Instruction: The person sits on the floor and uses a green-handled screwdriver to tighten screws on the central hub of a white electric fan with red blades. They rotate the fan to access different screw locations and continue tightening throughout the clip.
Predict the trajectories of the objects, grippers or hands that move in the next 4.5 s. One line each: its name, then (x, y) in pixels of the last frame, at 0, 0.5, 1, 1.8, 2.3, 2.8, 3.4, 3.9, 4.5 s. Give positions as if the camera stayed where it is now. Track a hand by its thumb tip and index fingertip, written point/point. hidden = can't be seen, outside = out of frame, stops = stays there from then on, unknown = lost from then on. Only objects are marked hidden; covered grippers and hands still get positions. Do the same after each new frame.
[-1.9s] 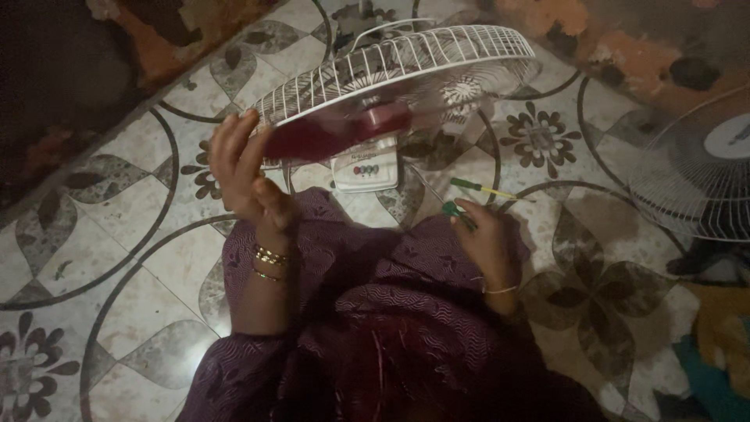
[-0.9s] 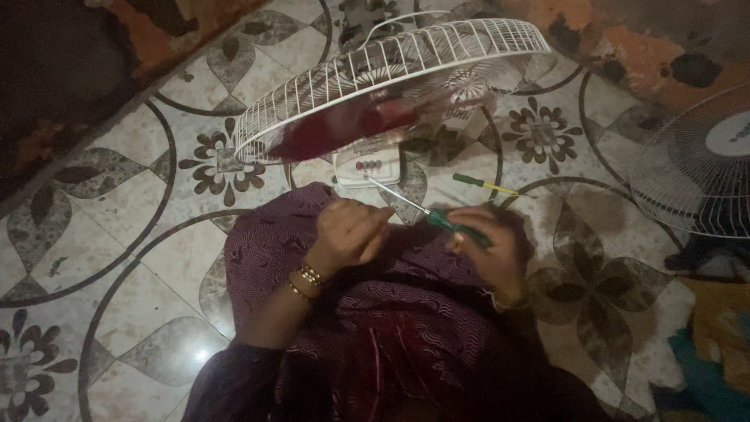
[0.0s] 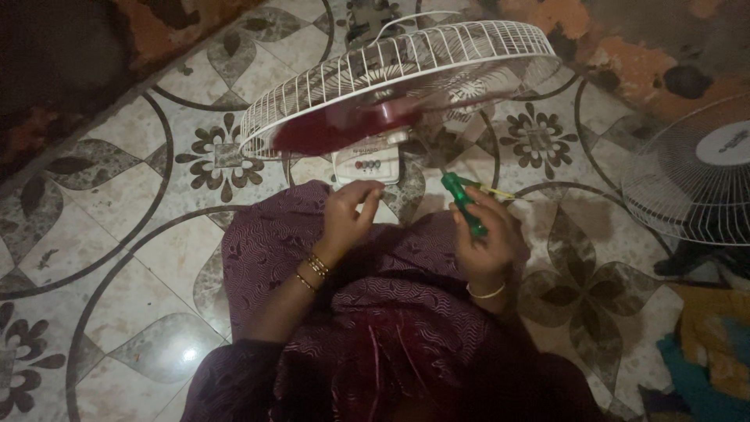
large green-handled screwdriver: (452, 184) (462, 186) (418, 152) (395, 179) (408, 186) (411, 159) (409, 162) (407, 180) (407, 156)
left hand: (376, 190)/(380, 187) (399, 144)/(407, 143) (391, 136)/(405, 137) (384, 142)/(386, 142) (394, 141)/(396, 146) (382, 144)/(389, 143) (394, 144)/(398, 140) (387, 140)/(382, 157) (400, 149)/(396, 165)
right hand: (456, 210)/(472, 204) (484, 199)/(497, 187) (404, 142)/(412, 136) (396, 131)/(391, 142) (417, 132)/(407, 147) (396, 139)/(427, 128) (397, 143)/(406, 140) (417, 133)/(397, 148) (392, 149)/(395, 148)

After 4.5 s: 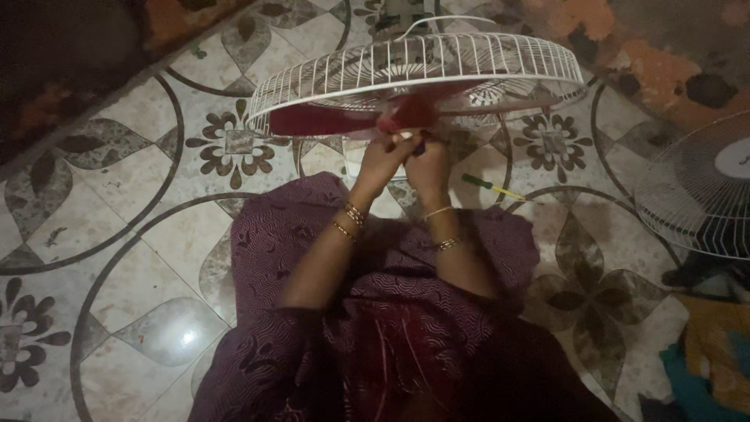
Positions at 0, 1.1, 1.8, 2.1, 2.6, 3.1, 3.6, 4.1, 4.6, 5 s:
large green-handled screwdriver: (418, 150) (410, 173) (410, 157) (391, 132) (376, 137) (381, 133) (382, 133) (383, 134) (429, 177) (404, 173)
white electric fan with red blades: (409, 98) (407, 85) (403, 85) (408, 84) (408, 87) (407, 81) (411, 81) (409, 84) (408, 84) (402, 81)
left hand: (412, 143)/(406, 158) (408, 128)/(416, 132) (408, 137)/(420, 135) (391, 130)/(412, 130) (375, 130)/(411, 125) (419, 154)/(422, 134) (398, 129)/(418, 126) (394, 129)/(417, 127) (399, 136)/(408, 146) (390, 144)/(385, 132)
right hand: (404, 142)/(406, 141) (419, 131)/(406, 144) (393, 141)/(399, 120) (373, 130)/(406, 71) (367, 129)/(399, 70) (370, 126)/(400, 65) (374, 130)/(406, 69) (377, 138)/(406, 78) (435, 138)/(438, 127) (411, 127)/(405, 122)

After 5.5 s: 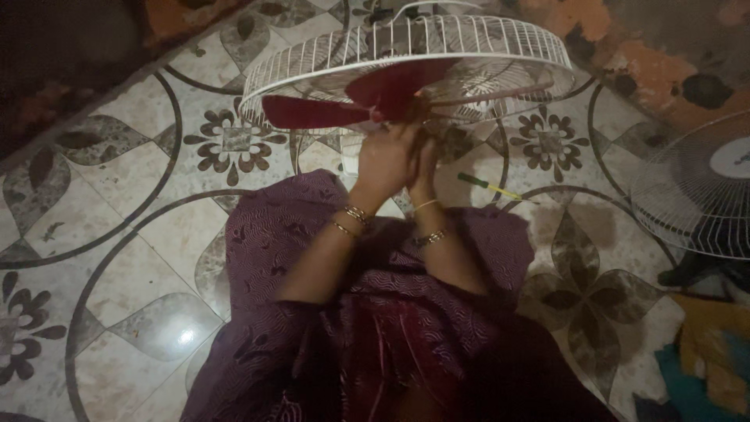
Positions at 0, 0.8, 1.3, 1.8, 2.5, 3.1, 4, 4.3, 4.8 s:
large green-handled screwdriver: (397, 180) (386, 195) (398, 189) (404, 180) (400, 179) (395, 163) (479, 139) (453, 135) (469, 115)
left hand: (419, 145)/(416, 126) (409, 136)/(416, 114) (411, 127)/(422, 105) (420, 126)/(430, 96) (417, 115)/(422, 85) (417, 112)/(421, 82) (399, 112)/(423, 89) (407, 117)/(423, 88) (411, 118)/(419, 89)
right hand: (404, 136)/(402, 133) (396, 135)/(384, 117) (420, 127)/(397, 124) (415, 127)/(388, 129) (432, 115)/(407, 139) (425, 117)/(403, 106) (592, 143)/(544, 147) (509, 134)/(499, 135) (525, 93)/(522, 92)

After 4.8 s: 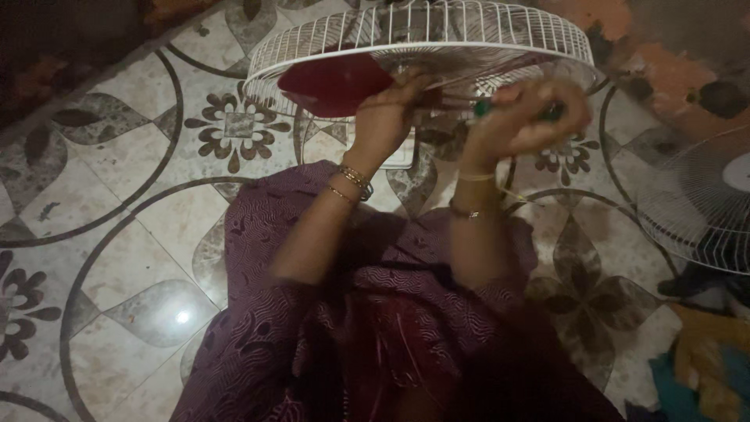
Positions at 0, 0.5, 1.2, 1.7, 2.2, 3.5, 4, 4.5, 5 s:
large green-handled screwdriver: (484, 108) (467, 99) (470, 101) (470, 103) (426, 106) (393, 111) (388, 112) (395, 112) (398, 115)
right hand: (545, 87)/(542, 86) (514, 81)/(520, 81) (502, 125)/(511, 113) (424, 109)/(392, 102) (429, 117)/(411, 115) (412, 117)/(409, 121) (424, 114)/(412, 123) (431, 110)/(416, 119) (414, 119)/(413, 119)

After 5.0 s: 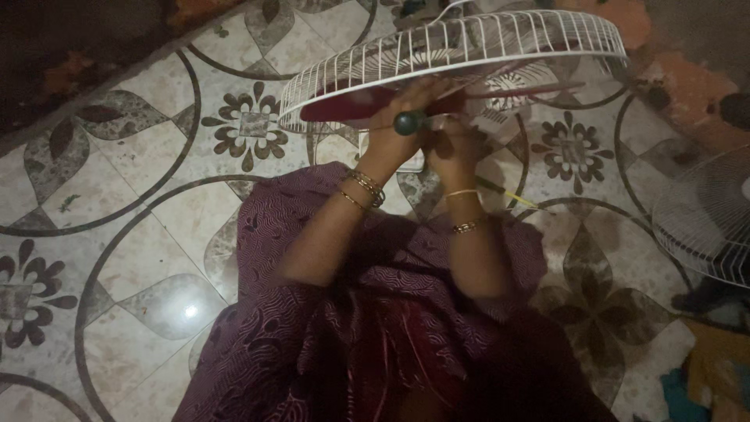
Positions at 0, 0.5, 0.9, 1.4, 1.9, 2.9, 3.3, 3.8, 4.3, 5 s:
large green-handled screwdriver: (409, 123) (401, 117) (400, 123) (403, 121) (399, 121) (398, 124) (398, 125) (347, 156) (375, 192) (382, 178)
left hand: (432, 125)/(445, 86) (421, 118)/(439, 80) (418, 114)/(442, 82) (426, 116)/(440, 82) (403, 113)/(434, 76) (427, 127)/(431, 80) (422, 124)/(436, 79) (387, 129)/(386, 115) (370, 169)/(369, 166) (379, 198)/(379, 192)
right hand: (424, 128)/(424, 128) (434, 120)/(424, 129) (419, 133)/(425, 119) (440, 109)/(412, 116) (420, 120)/(429, 133) (444, 120)/(424, 134) (434, 123)/(432, 128) (407, 161)/(410, 163) (407, 179)/(407, 177) (386, 201)/(389, 191)

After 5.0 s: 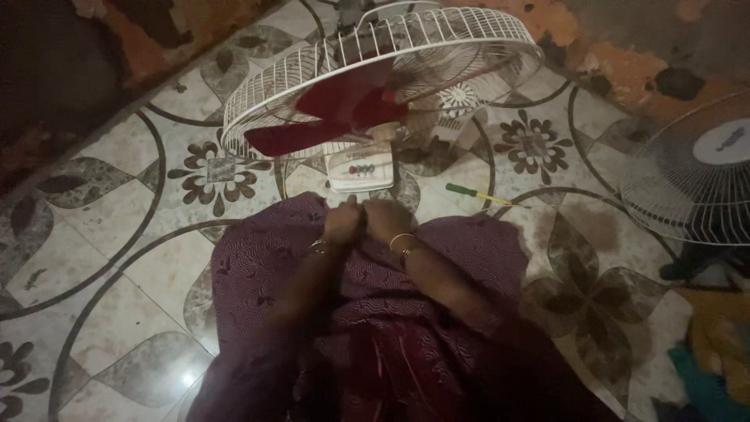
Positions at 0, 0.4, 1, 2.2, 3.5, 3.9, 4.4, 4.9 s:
large green-handled screwdriver: (358, 199) (361, 190) (493, 181) (437, 176) (440, 174) (416, 155) (403, 144) (405, 139)
left hand: (360, 219)/(360, 213) (354, 205)/(340, 187) (368, 230)/(366, 230) (357, 135)/(383, 131) (373, 150)/(392, 144) (374, 148)/(401, 151) (383, 162)/(411, 170) (393, 159)/(407, 154)
right hand: (365, 221)/(367, 211) (358, 199)/(365, 194) (502, 200)/(504, 192) (431, 199)/(449, 192) (431, 199)/(462, 187) (410, 183)/(433, 168) (418, 191)/(432, 164) (432, 182)/(431, 173)

